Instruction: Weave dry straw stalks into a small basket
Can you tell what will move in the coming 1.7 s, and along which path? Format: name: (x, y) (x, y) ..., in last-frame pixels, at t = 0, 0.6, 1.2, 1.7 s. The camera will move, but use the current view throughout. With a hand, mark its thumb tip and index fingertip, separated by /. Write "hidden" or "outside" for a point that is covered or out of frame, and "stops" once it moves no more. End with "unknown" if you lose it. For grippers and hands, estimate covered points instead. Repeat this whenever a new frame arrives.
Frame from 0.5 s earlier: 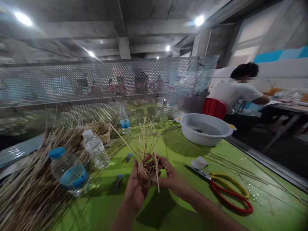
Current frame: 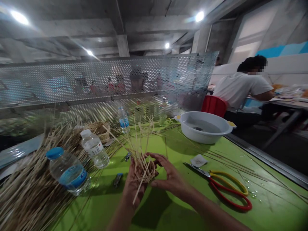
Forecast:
partly woven straw basket: (145, 169) (152, 163) (148, 160) (155, 157)
left hand: (143, 170)/(136, 155) (143, 160)/(148, 154) (151, 165)/(148, 155) (150, 164)/(145, 151)
right hand: (151, 184)/(150, 155) (154, 170)/(155, 158) (153, 172)/(155, 155) (160, 161)/(157, 155)

